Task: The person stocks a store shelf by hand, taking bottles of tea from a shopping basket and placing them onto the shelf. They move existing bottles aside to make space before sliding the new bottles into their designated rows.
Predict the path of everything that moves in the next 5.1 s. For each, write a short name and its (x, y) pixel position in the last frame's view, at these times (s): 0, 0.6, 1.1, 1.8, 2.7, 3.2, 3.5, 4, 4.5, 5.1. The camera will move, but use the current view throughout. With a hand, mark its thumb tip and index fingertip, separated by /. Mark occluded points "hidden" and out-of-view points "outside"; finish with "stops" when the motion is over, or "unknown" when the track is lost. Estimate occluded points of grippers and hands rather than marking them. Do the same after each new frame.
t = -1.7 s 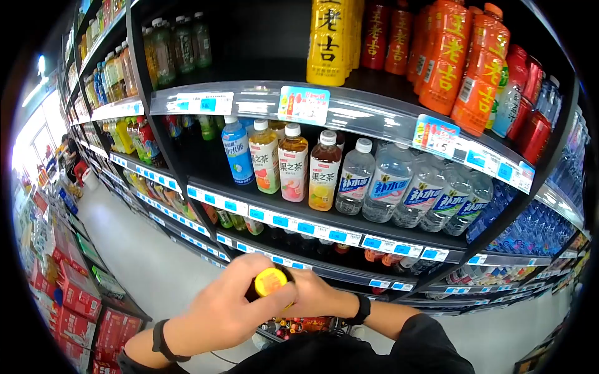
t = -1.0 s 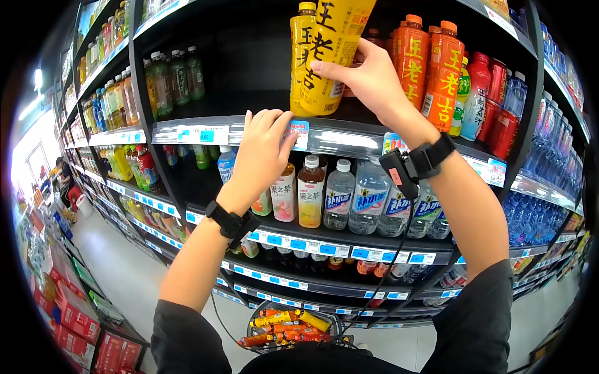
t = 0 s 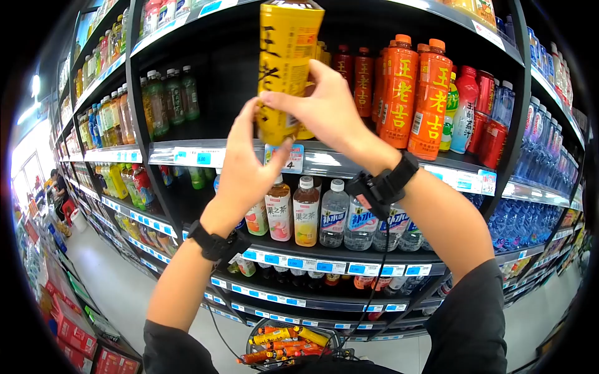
yellow tea bottle: (285, 70) (216, 109) (236, 79) (273, 85) hidden hidden hidden hidden (278, 64) (278, 64)
orange tea bottle: hidden hidden hidden hidden (312, 360) (312, 360) (312, 360) (307, 355) (305, 332) (314, 293)
left hand: (286, 142)/(260, 101) (252, 142)/(216, 124) (255, 105)/(233, 92) (283, 98)/(272, 93) (237, 249)/(235, 240) (266, 354)/(266, 355) (296, 358)/(292, 359) (309, 355)/(308, 352) (303, 330)/(294, 324) (321, 310)/(296, 263)
right hand: (268, 97)/(280, 78) (295, 147)/(300, 118) (319, 152)/(332, 144) (319, 153)/(333, 145) (333, 172)/(332, 160) (328, 336)/(326, 333) (345, 348)/(342, 344) (347, 352)/(345, 347) (311, 343)/(312, 320) (312, 322)/(319, 292)

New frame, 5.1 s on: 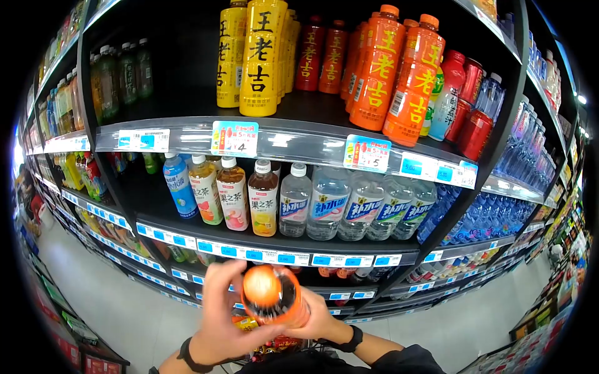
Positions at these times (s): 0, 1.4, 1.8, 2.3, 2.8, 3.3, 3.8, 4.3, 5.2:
orange tea bottle: (277, 296) (333, 60) (337, 60) (325, 59) (342, 68) hidden hidden hidden hidden
left hand: (286, 325)/(251, 272) (347, 64)/(338, 51) (346, 60)/(339, 54) (335, 59)/(326, 55) (347, 46)/(343, 39) (166, 266)/(163, 258) (217, 352)/(217, 352) (211, 366)/(212, 365) (224, 370)/(225, 370)
right hand: (278, 326)/(282, 293) (377, 320)/(374, 312) (379, 327)/(374, 322) (382, 329)/(375, 326) (364, 324)/(356, 323) (327, 302)/(319, 303) (277, 293)/(274, 291) (254, 341)/(257, 339) (237, 330)/(230, 322)

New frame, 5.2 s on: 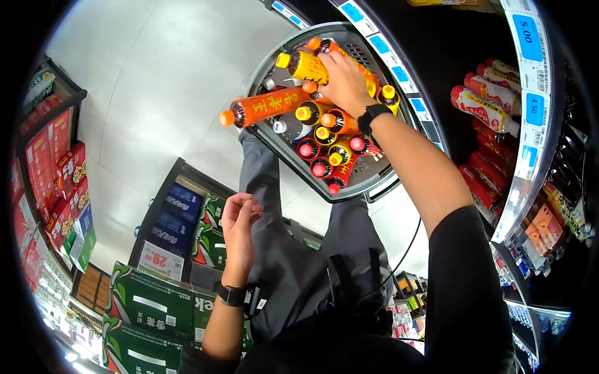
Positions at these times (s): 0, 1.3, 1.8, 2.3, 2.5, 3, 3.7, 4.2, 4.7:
yellow tea bottle: (318, 71) (263, 199) (307, 172) (378, 152) (383, 139) (376, 128) stops
orange tea bottle: (318, 92) (339, 98) (396, 126) (416, 199) (412, 211) (399, 207) (395, 208) (398, 206) (409, 223)
orange tea bottle: (267, 106) (267, 106) (267, 106) (267, 106) (267, 106) (267, 106) (267, 106) (267, 106) (279, 112)
left hand: (247, 199)/(249, 195) (287, 201)/(272, 188) (333, 174)/(318, 160) (403, 160)/(388, 141) (405, 148)/(392, 134) (353, 153)/(346, 146) (349, 170)/(346, 157) (284, 116)/(267, 121) (274, 106)/(249, 110)
right hand: (322, 82)/(322, 56) (312, 94)/(316, 81) (415, 141)/(430, 128) (435, 211)/(445, 202) (430, 221)/(439, 212) (419, 222)/(429, 212) (412, 224)/(424, 214) (414, 222)/(426, 213) (428, 248)/(440, 236)

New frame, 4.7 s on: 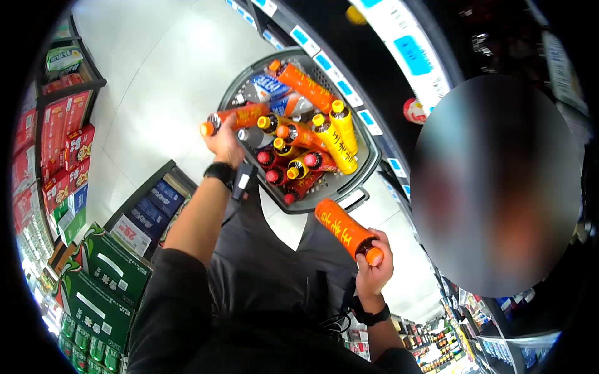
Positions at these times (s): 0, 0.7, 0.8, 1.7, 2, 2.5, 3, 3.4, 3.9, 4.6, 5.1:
orange tea bottle: (238, 118) (115, 232) (98, 322) hidden hidden hidden hidden hidden hidden outside outside
left hand: (232, 112)/(215, 114) (89, 223)/(62, 188) unknown

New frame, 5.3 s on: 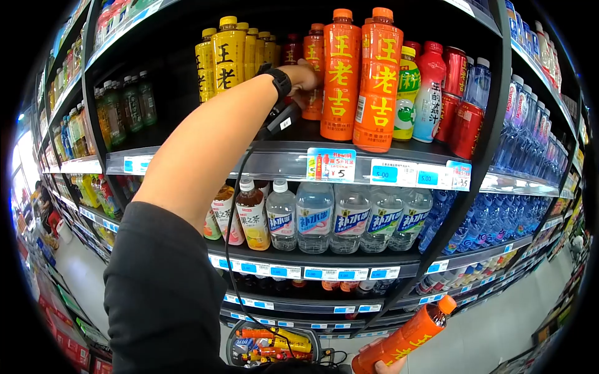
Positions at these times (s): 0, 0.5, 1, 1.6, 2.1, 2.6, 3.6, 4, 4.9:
orange tea bottle: (402, 340) (395, 322) (362, 269) (285, 108) (285, 69) (308, 76) hidden hidden hidden
left hand: (324, 86)/(316, 78) (304, 68)/(302, 58) (358, 311)/(349, 258) (333, 65)/(321, 61) (310, 45)/(301, 44) (325, 53)/(325, 56) (178, 239)/(204, 210) (187, 327)/(188, 326) outside
right hand: (377, 357)/(390, 332) (372, 344)/(382, 317) (322, 309)/(347, 270) (351, 318)/(367, 289) (378, 331)/(377, 327) (378, 332)/(375, 331) (340, 331)/(338, 329) (311, 328)/(309, 327) (278, 331)/(278, 331)

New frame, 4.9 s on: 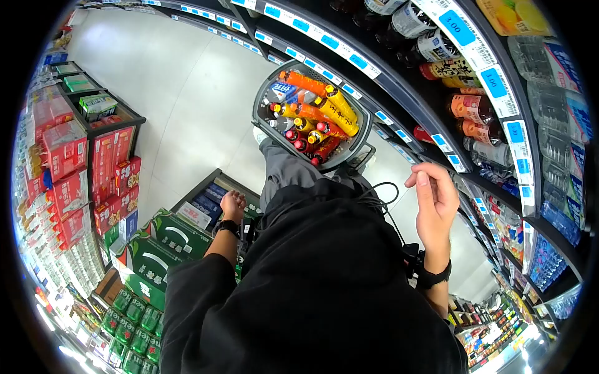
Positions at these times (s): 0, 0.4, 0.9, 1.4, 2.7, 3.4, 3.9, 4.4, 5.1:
red tea bottle: (330, 130) (330, 130) (330, 130) (330, 130) (330, 130) (330, 130) (330, 130) (330, 130) (338, 145)
left hand: (233, 187)/(234, 188) (237, 170)/(239, 169) (237, 179)/(241, 178) (241, 182)/(246, 181) (214, 176)/(219, 176) (244, 198)/(247, 197) (300, 178)/(303, 176) (322, 176)/(321, 171) (316, 174)/(315, 173)
right hand: (419, 173)/(413, 169) (424, 176)/(419, 172) (423, 179)/(417, 176) (416, 180)/(411, 176) (288, 149)/(287, 149) (385, 209)/(382, 207) (371, 217)/(369, 217) (328, 141)/(327, 128) (335, 159)/(328, 148)

